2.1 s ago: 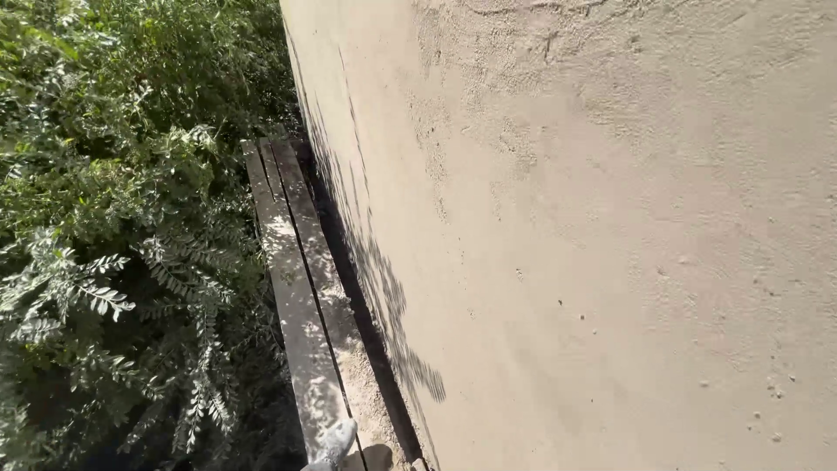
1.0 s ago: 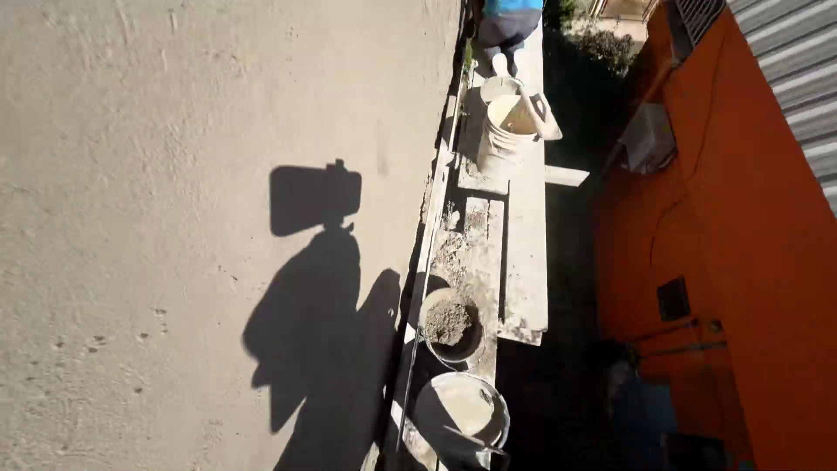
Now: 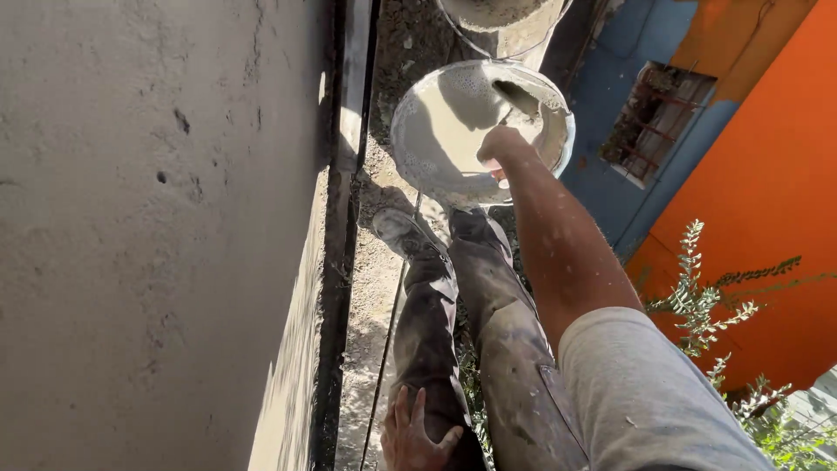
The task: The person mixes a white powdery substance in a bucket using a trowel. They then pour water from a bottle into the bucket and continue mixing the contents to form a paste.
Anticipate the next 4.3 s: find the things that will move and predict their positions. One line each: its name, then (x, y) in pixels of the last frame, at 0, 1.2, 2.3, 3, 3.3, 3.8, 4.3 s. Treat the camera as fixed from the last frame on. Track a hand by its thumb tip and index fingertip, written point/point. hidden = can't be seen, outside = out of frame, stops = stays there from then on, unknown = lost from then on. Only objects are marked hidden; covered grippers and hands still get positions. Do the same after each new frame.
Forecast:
metal trowel with wooden handle: (513, 107) (482, 122) (500, 130) (435, 140) (504, 173) (469, 119) (451, 99)
left hand: (461, 433)/(421, 393) (485, 412)/(455, 384) (486, 417)/(443, 375) (487, 414)/(451, 378) (488, 412)/(453, 375) (577, 357)/(514, 318) (575, 346)/(506, 307)
right hand: (490, 162)/(492, 162) (501, 200)/(503, 203) (492, 201)/(496, 192) (497, 175)/(506, 170) (513, 235)/(515, 232) (525, 148)/(530, 142) (503, 162)/(515, 152)

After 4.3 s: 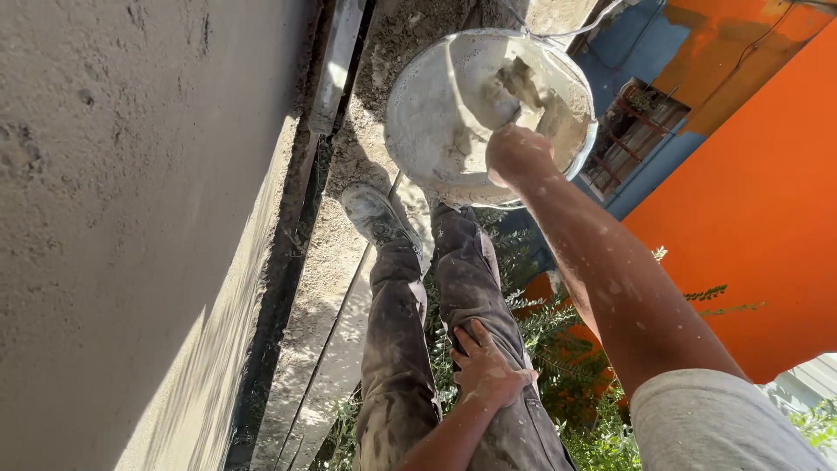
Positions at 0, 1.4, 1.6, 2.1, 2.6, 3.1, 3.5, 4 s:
metal trowel with wooden handle: (518, 105) (570, 114) (555, 131) (416, 148) (511, 166) (509, 113) (568, 115) (529, 163)
left hand: (539, 377)/(472, 322) (533, 354)/(474, 314) (536, 354)/(473, 312) (517, 372)/(470, 314) (534, 353)/(471, 313) (530, 357)/(473, 316) (532, 352)/(475, 314) (536, 351)/(476, 313)
right hand: (497, 162)/(510, 152) (548, 157)/(560, 158) (533, 186)/(536, 189) (432, 128)/(432, 126) (502, 200)/(506, 202) (504, 169)/(510, 170) (566, 177)/(566, 157) (536, 220)/(541, 217)

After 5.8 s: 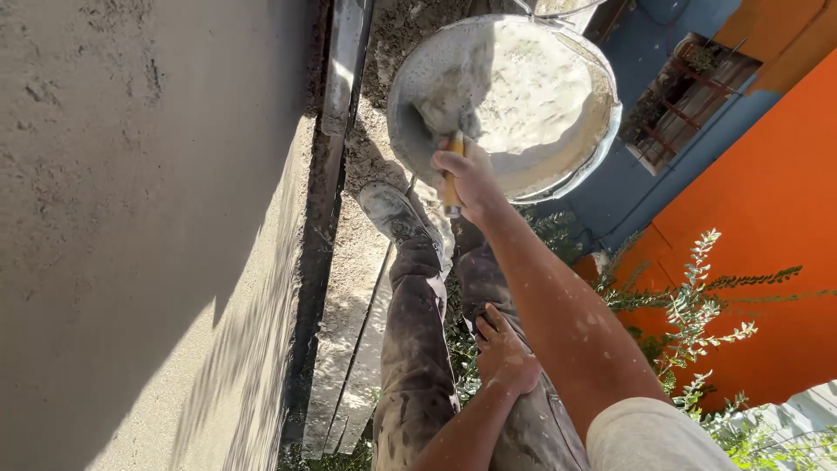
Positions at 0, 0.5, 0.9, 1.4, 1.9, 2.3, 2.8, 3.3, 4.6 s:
metal trowel with wooden handle: (445, 133) (537, 84) (562, 145) (518, 120) (499, 63) (566, 131) (573, 108) (434, 157) (520, 111)
right hand: (438, 160)/(444, 154) (543, 142)/(545, 145) (589, 200)/(575, 172) (532, 171)/(539, 167) (512, 132)/(513, 116) (586, 182)/(600, 185) (556, 172)/(562, 177) (444, 150)/(442, 171) (535, 187)/(522, 175)

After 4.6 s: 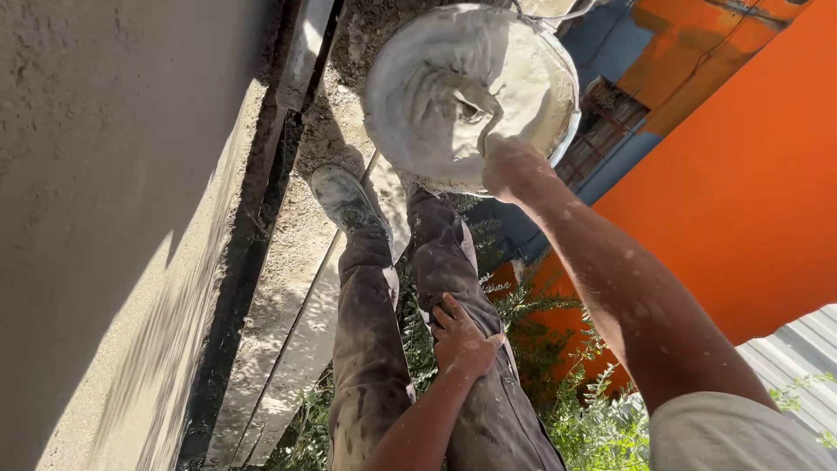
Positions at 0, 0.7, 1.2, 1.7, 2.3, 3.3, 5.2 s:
metal trowel with wooden handle: (490, 111) (492, 115) (507, 65) (545, 148) (507, 149) (533, 56) (498, 115)
right hand: (499, 185)/(486, 173) (487, 169)/(493, 169) (510, 135)/(504, 131) (569, 209)/(565, 217) (515, 201)/(525, 214) (534, 135)/(535, 127) (499, 171)/(496, 162)

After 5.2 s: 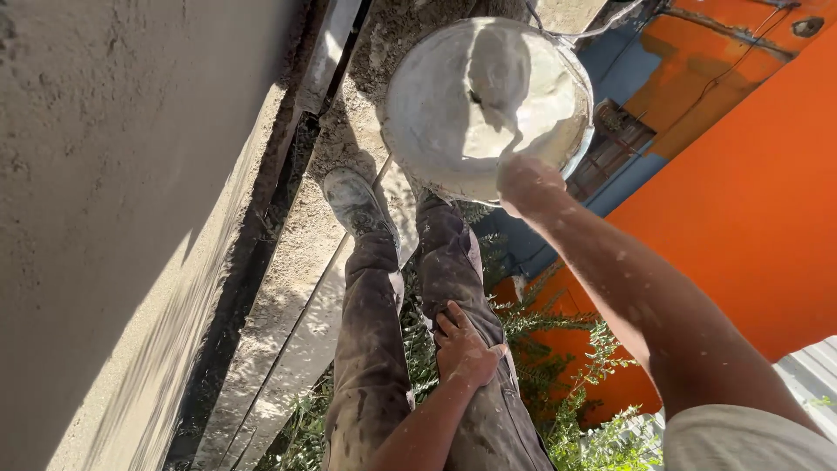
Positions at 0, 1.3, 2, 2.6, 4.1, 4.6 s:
metal trowel with wooden handle: (510, 128) (498, 163) (506, 147) (484, 115) (481, 132) (547, 83)
right hand: (509, 182)/(506, 173) (507, 213)/(501, 206) (525, 217)/(519, 191) (491, 177)/(489, 167) (488, 203)/(488, 190) (538, 145)/(544, 145)

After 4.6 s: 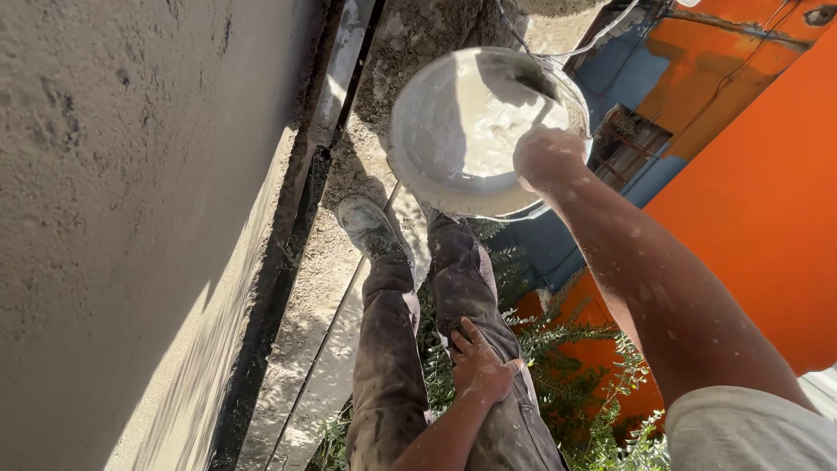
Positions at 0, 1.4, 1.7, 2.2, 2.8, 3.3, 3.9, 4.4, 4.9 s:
metal trowel with wooden handle: (543, 99) (541, 132) (503, 126) (489, 157) (487, 157) (505, 150) (515, 138) (533, 190) (501, 125)
right hand: (538, 159)/(545, 158) (542, 191)/(538, 184) (517, 199)/(508, 186) (506, 214)/(498, 207) (504, 213)/(494, 205) (506, 205)/(494, 193) (508, 189)/(498, 179) (527, 204)/(524, 208) (509, 192)/(507, 163)

